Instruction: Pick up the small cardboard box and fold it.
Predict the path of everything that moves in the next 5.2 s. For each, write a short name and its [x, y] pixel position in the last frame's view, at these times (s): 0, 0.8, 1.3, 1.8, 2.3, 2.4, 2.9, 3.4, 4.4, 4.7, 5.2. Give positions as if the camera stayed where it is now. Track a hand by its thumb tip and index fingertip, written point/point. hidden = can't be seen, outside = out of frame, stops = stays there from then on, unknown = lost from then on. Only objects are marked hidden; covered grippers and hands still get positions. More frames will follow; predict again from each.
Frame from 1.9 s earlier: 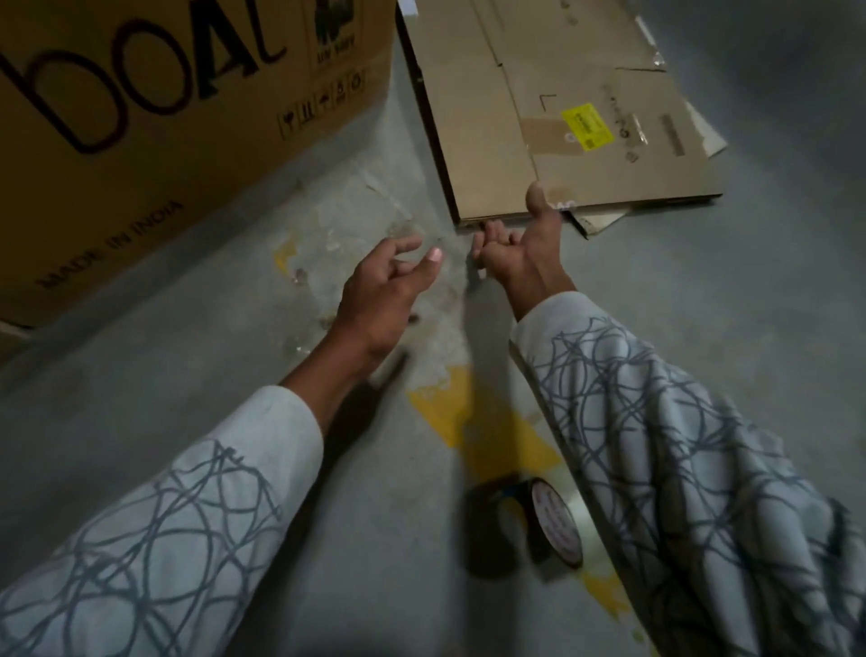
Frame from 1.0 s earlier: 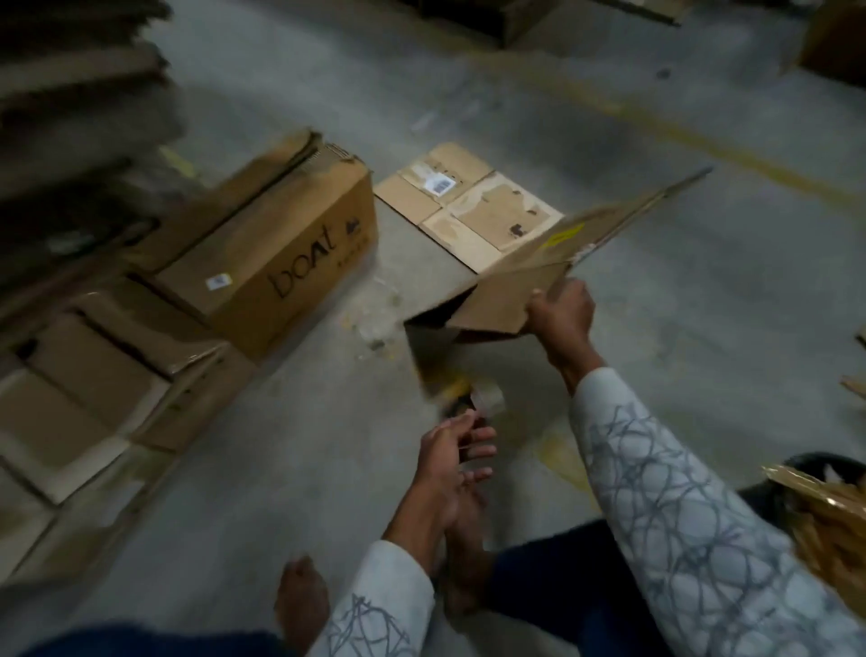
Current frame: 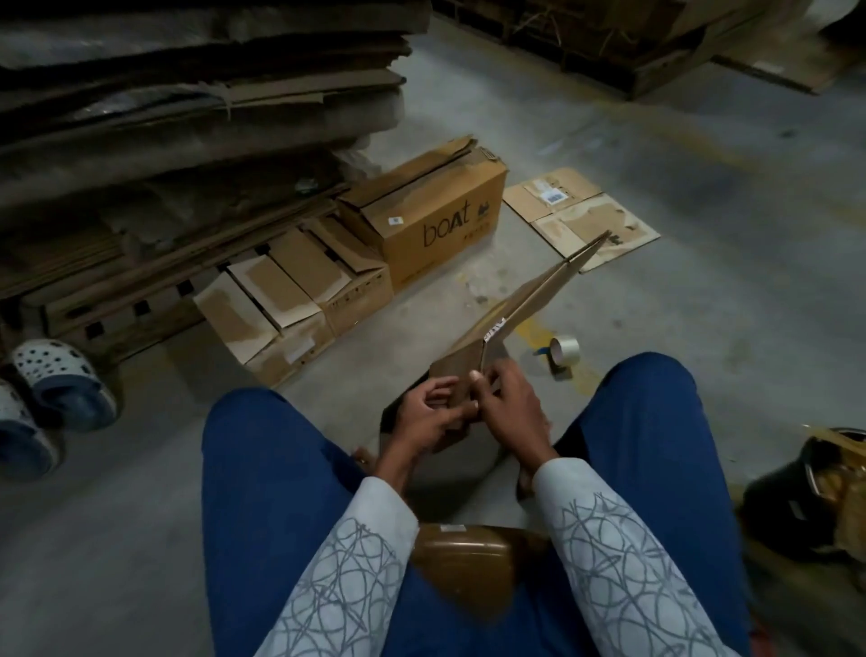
small cardboard box with yellow label: [487, 339] [461, 352] [470, 344] [440, 259] [477, 341] [481, 340] [480, 353] [477, 351] [471, 362] [479, 359] [487, 359]
left hand: [476, 407]/[460, 382] [431, 409]/[401, 424] [448, 378]/[422, 384] [465, 372]/[474, 348] [463, 427]/[480, 398] [478, 432]/[494, 402] [488, 411]/[496, 377] [471, 396]/[462, 349] [457, 399]/[450, 360] [449, 382]/[403, 337] [517, 408]/[487, 371]
right hand: [474, 373]/[485, 385] [475, 430]/[476, 428] [486, 395]/[518, 397] [500, 381]/[489, 375] [508, 354]/[535, 342] [532, 348]/[551, 340] [586, 370]/[580, 375] [575, 378]/[574, 372] [524, 407]/[530, 379] [502, 427]/[510, 390] [513, 424]/[507, 393]

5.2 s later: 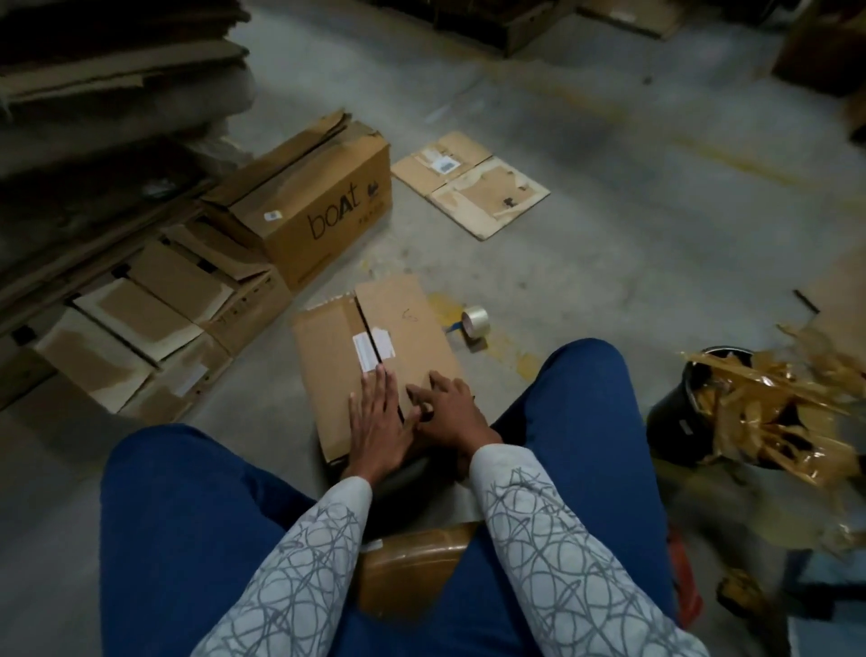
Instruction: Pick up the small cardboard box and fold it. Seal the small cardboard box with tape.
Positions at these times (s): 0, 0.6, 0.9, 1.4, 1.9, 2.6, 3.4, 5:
small cardboard box with yellow label: [379, 359] [377, 363] [378, 362] [380, 365] [371, 355] [369, 359] [373, 364] [353, 346]
roll of clear tape: [475, 321] [475, 321] [475, 321] [475, 321] [475, 321] [475, 321] [475, 321] [474, 300]
left hand: [419, 402]/[384, 369] [412, 406]/[386, 368] [403, 413]/[389, 376] [399, 429]/[390, 381] [421, 394]/[412, 377] [404, 417]/[412, 370] [406, 432]/[402, 382] [472, 288]/[470, 282]
right hand: [419, 418]/[410, 387] [417, 430]/[415, 404] [420, 436]/[421, 414] [418, 431]/[416, 421] [430, 400]/[433, 387] [432, 414]/[433, 396] [422, 432]/[420, 415] [469, 304]/[477, 303]

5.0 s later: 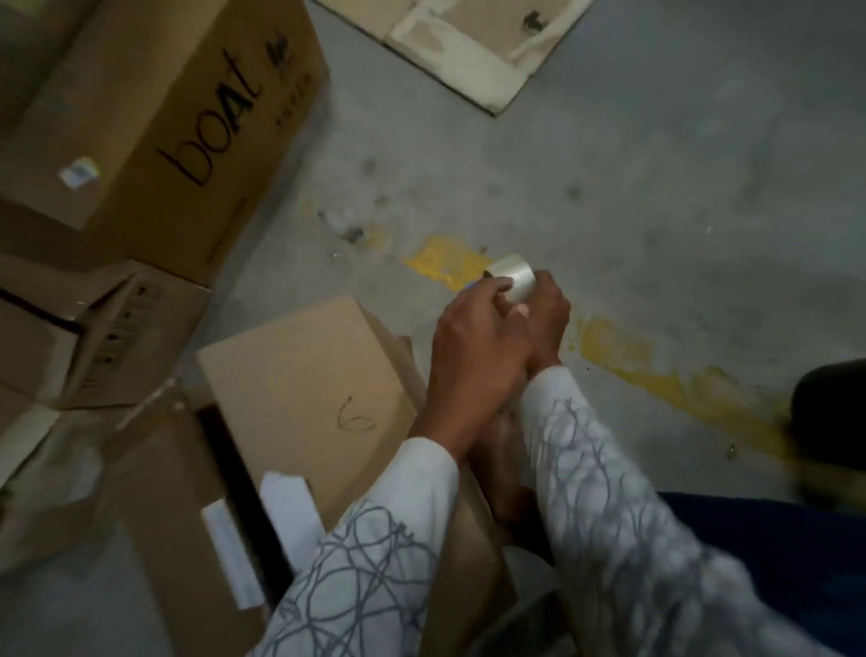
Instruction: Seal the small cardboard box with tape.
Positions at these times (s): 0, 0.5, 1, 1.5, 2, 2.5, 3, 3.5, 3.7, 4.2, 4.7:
roll of clear tape: [510, 278] outside outside outside outside outside outside outside outside outside outside
left hand: [519, 305]/[510, 280] outside outside outside outside outside outside outside outside outside outside
right hand: [503, 292]/[517, 284] outside outside outside outside outside outside outside outside outside outside

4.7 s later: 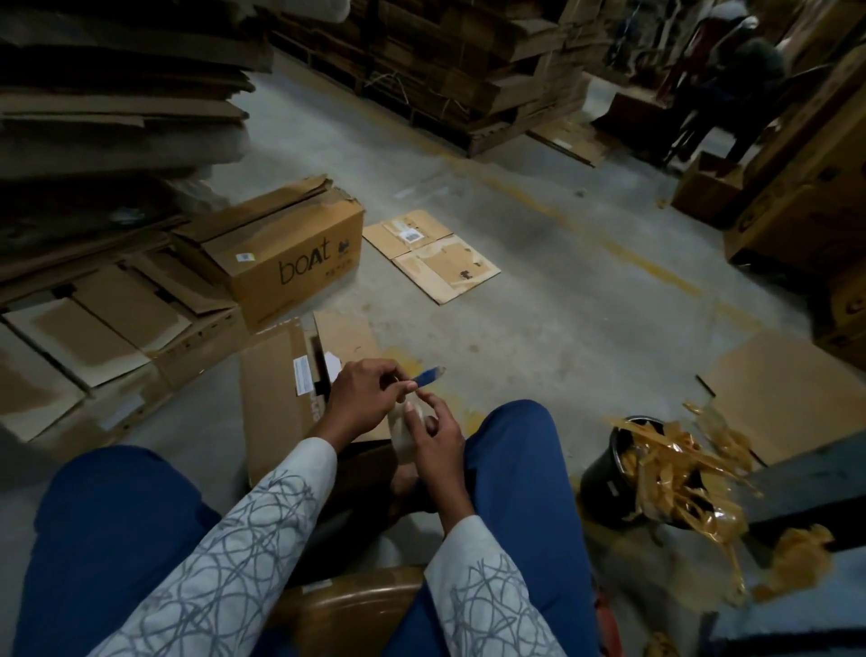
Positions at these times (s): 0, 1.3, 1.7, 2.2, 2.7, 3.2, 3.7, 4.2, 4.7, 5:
small cardboard box with yellow label: [309, 386] [309, 386] [312, 386] [311, 396] [308, 404] [309, 389] [318, 411] [316, 419] [317, 416] [310, 415]
roll of clear tape: [411, 427] [322, 402] [332, 390] [311, 390] [302, 391] [313, 368] [311, 441] [288, 512] [285, 536] [279, 542]
small blue-handled cutter blade: [428, 377] [328, 300] [322, 301] [315, 308] [311, 333] hidden hidden hidden hidden hidden
left hand: [413, 385]/[410, 386] [314, 303]/[314, 299] [311, 312]/[312, 308] [301, 310]/[299, 309] [297, 337]/[295, 336] [302, 329]/[302, 326] [315, 335]/[317, 335] [321, 341]/[317, 343] [320, 366]/[321, 343] [312, 427]/[312, 394]
right hand: [406, 402]/[408, 391] [309, 347]/[323, 365] [316, 327]/[331, 349] [291, 332]/[303, 353] [292, 334]/[318, 341] [296, 359]/[321, 325] [295, 424]/[320, 375] [270, 511]/[308, 439] [271, 534]/[309, 468] [260, 541]/[296, 494]

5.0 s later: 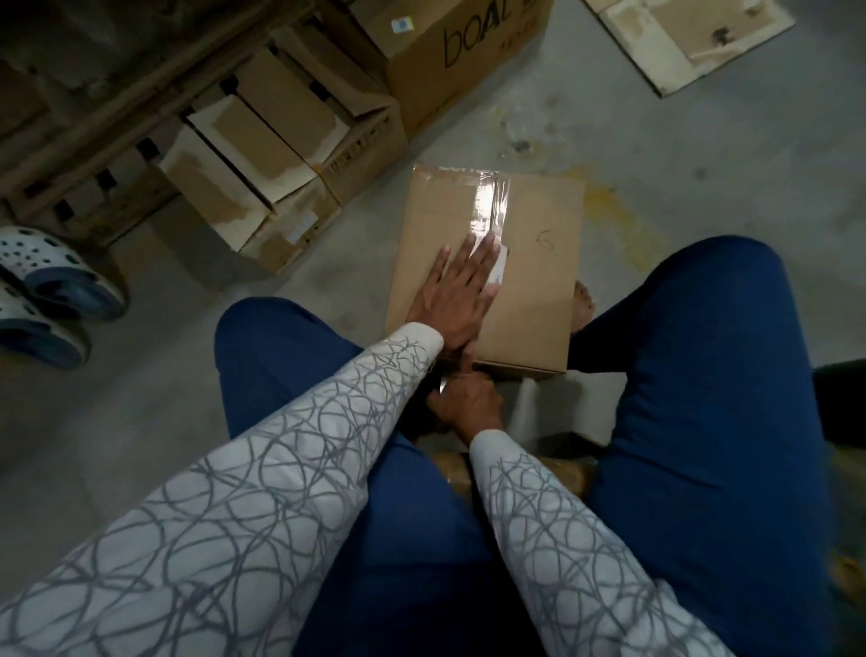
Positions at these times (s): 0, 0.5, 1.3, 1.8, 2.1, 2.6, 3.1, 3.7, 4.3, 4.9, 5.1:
small cardboard box with yellow label: [484, 271] [485, 290] [465, 247] [485, 220] [483, 231] [483, 247] [480, 247] [473, 244] [473, 244] [461, 246] [464, 251]
roll of clear tape: [447, 389] [460, 406] [540, 285] [590, 207] stops
small blue-handled cutter blade: hidden hidden hidden hidden hidden hidden [370, 263] [376, 274] [369, 280] [455, 228] [527, 231]
left hand: [488, 287]/[489, 244] [457, 378]/[460, 326] [498, 346]/[490, 351] [411, 267]/[396, 268] [415, 288]/[402, 295] [386, 284]/[393, 271] [386, 280]/[380, 281] [384, 284]/[375, 281] [369, 296]/[366, 288] stops
right hand: [432, 392]/[464, 350] [444, 423]/[467, 338] [546, 265]/[568, 221] [501, 279]/[506, 250] [503, 283]/[508, 252] [493, 305]/[499, 269] [484, 303]/[488, 275] [368, 255]/[367, 255] [361, 249]/[368, 230] [479, 232]/[474, 236] [550, 239]/[547, 243]

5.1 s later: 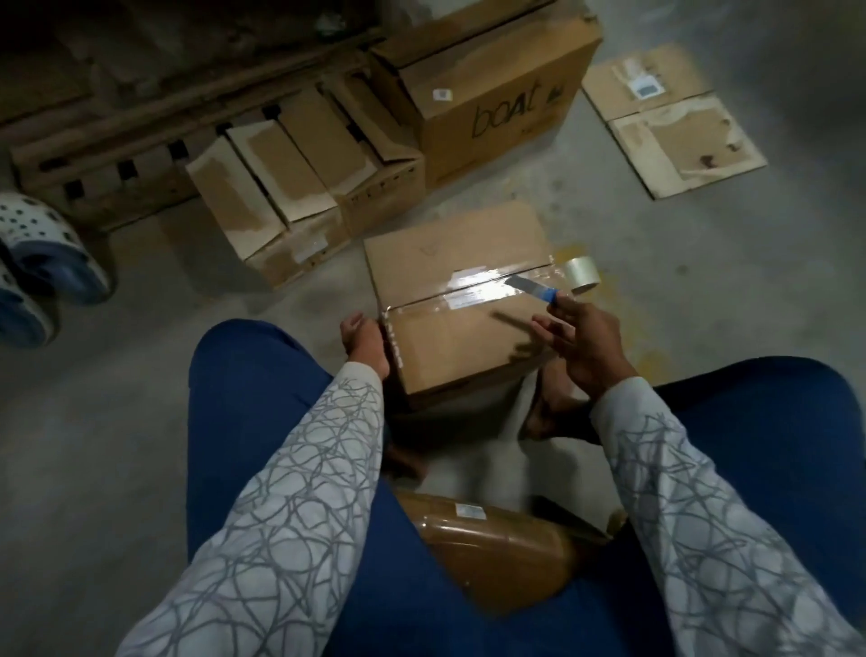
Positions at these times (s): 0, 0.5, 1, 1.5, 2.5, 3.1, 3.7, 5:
roll of clear tape: [580, 275] [580, 275] [586, 271] [599, 260] [604, 253] [630, 257] [516, 435] [477, 449]
small blue-handled cutter blade: [533, 289] [618, 301] [593, 294] [583, 301] hidden hidden [561, 379] [535, 361]
left hand: [369, 326]/[367, 318] [539, 259]/[541, 255] [571, 278]/[580, 271] [585, 267]/[595, 257] [575, 277]/[576, 249] [596, 262]/[596, 234] [496, 431]/[497, 403] [504, 423]/[502, 417]
right hand: [554, 299]/[549, 302] [612, 304]/[613, 311] [592, 290]/[591, 284] [592, 308]/[585, 306] [607, 251]/[599, 259] [643, 250]/[636, 259] [531, 391]/[531, 380] [533, 381]/[520, 367]

